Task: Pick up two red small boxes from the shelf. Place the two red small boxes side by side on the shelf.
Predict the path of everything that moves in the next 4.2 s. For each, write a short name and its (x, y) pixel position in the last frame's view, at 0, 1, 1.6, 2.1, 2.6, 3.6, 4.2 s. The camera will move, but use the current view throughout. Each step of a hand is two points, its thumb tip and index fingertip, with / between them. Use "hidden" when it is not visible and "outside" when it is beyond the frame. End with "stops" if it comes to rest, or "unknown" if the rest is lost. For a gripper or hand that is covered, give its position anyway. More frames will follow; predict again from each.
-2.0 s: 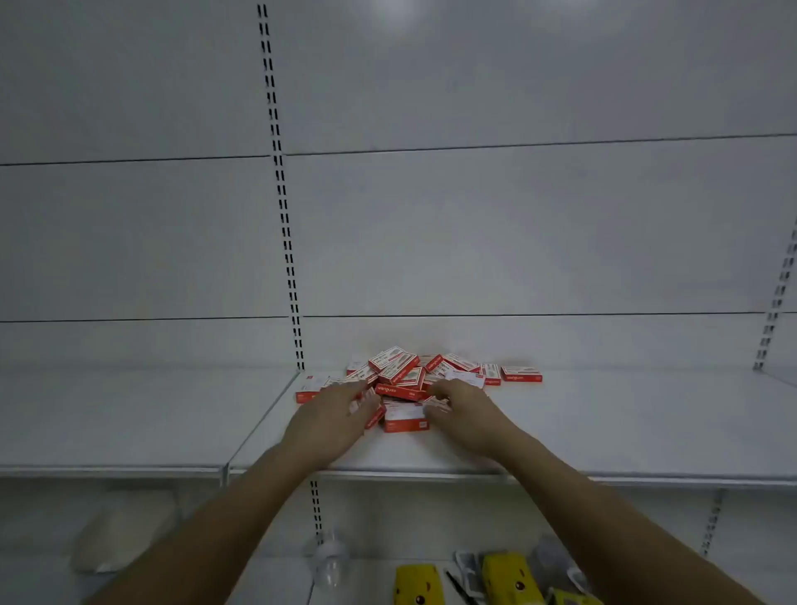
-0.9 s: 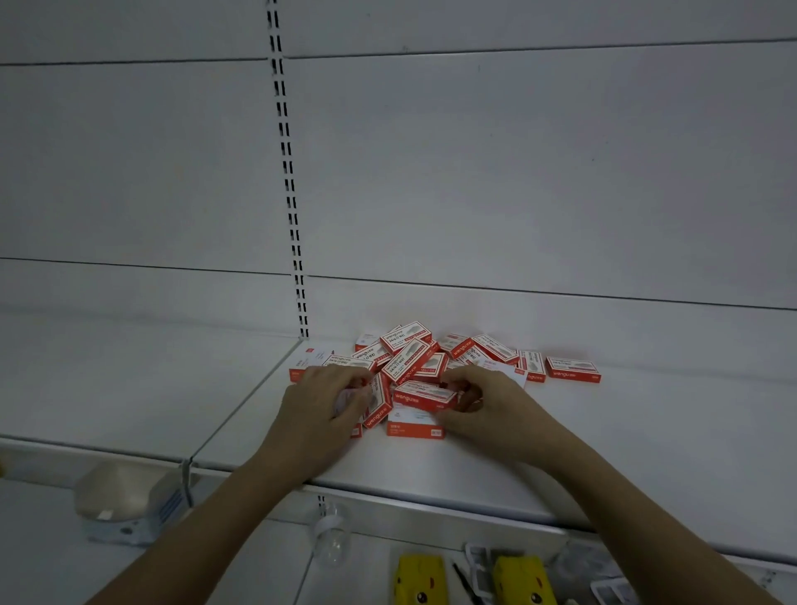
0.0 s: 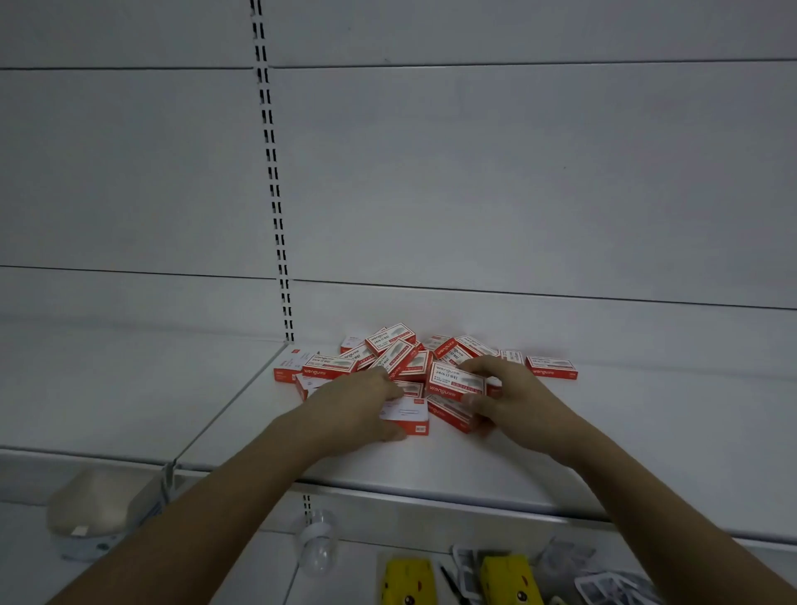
red and white paper clip box: (406, 414) (435, 348) outside outside outside outside outside
red staple box: (456, 380) (541, 380) outside hidden hidden outside outside
left hand: (413, 428)/(411, 387) (439, 368)/(444, 332) outside outside outside outside outside
right hand: (461, 391)/(456, 362) (551, 395)/(543, 367) outside unknown

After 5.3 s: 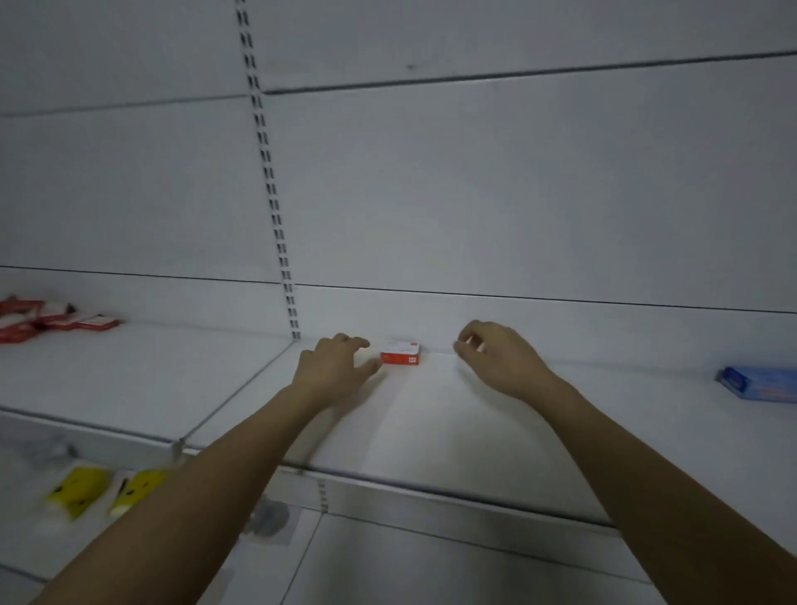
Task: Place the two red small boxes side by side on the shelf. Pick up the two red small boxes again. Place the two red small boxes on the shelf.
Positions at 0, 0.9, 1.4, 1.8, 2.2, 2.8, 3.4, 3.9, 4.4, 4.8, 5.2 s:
left hand: (382, 358)/(367, 342) outside outside outside outside outside outside outside outside outside outside
right hand: (457, 342)/(460, 345) outside outside outside outside outside outside outside outside outside outside

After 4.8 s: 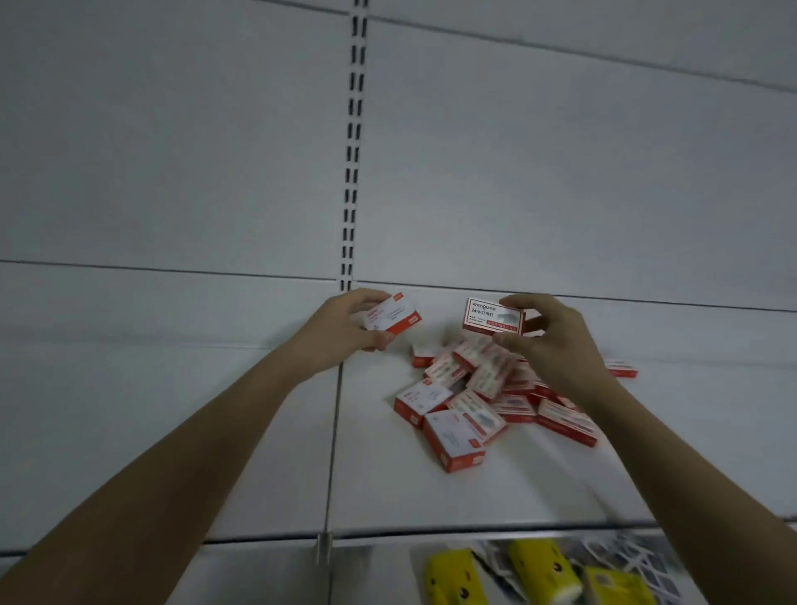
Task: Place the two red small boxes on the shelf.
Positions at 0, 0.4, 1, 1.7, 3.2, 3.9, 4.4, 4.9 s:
red and white paper clip box: (392, 316) (643, 354) outside outside outside outside stops
red staple box: (493, 317) (787, 382) outside outside outside outside outside outside
left hand: (392, 344)/(395, 302) (650, 385)/(649, 335) outside outside outside outside stops
right hand: (496, 335)/(500, 301) (785, 407)/(782, 359) outside outside outside outside outside outside

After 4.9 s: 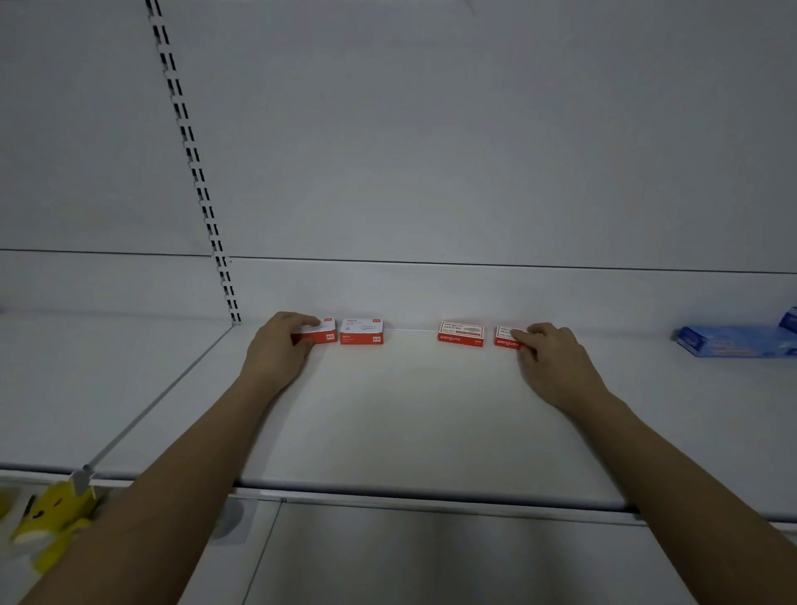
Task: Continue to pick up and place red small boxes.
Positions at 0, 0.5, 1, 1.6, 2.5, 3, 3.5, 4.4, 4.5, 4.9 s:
left hand: (308, 337)/(315, 322) (309, 339)/(303, 324) outside outside outside outside outside outside outside outside
right hand: (527, 344)/(515, 329) (396, 317)/(392, 325) outside outside outside outside outside outside outside outside

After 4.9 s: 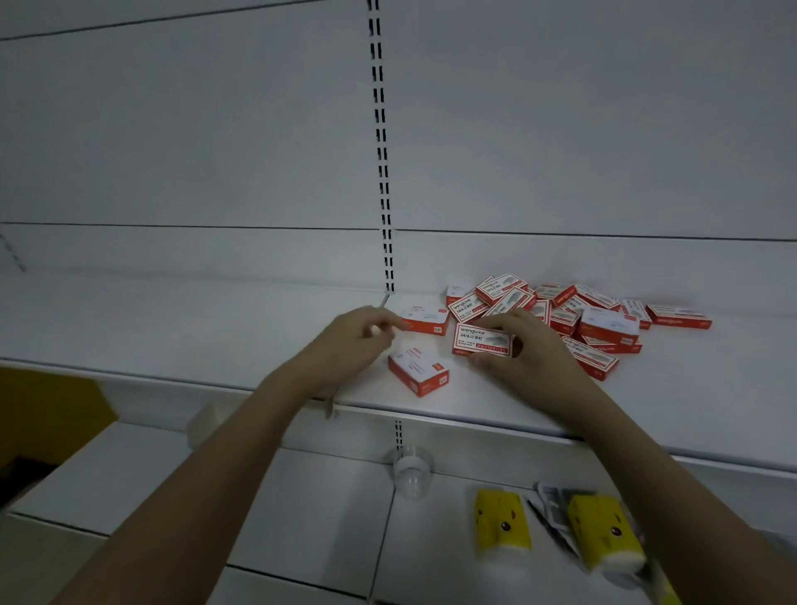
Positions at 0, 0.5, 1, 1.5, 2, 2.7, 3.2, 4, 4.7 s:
red and white paper clip box: (418, 371) (416, 353) (602, 343) outside hidden outside outside outside outside
red staple box: (483, 341) (495, 342) (751, 381) hidden hidden hidden outside outside outside
left hand: (389, 332)/(407, 328) (416, 376)/(419, 336) (597, 382)/(611, 321) outside unknown
right hand: (470, 352)/(475, 316) (496, 361)/(497, 316) (745, 407)/(758, 351) unknown

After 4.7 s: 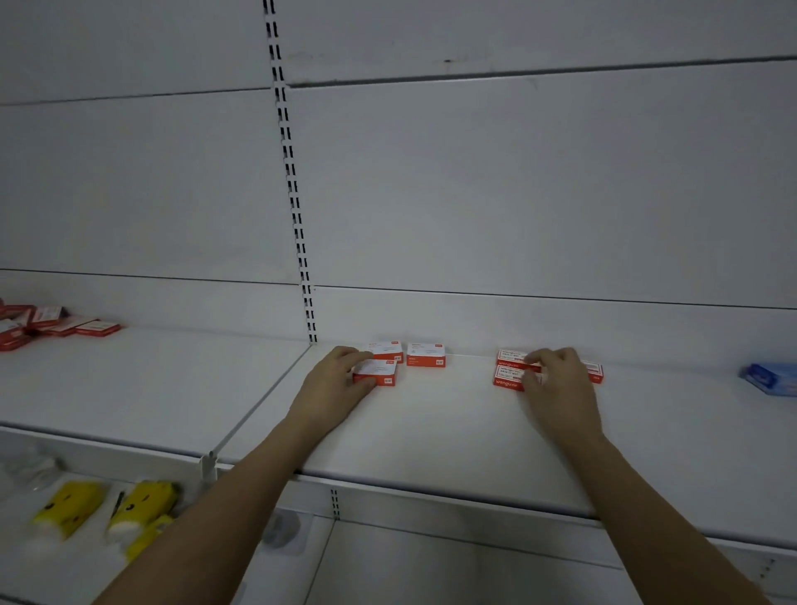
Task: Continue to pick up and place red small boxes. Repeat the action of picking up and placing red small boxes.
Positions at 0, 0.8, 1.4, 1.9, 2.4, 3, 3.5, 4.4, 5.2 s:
left hand: (373, 376)/(370, 354) outside outside outside outside outside outside outside outside
right hand: (530, 372)/(528, 361) outside/(28, 435) outside outside outside outside outside outside outside

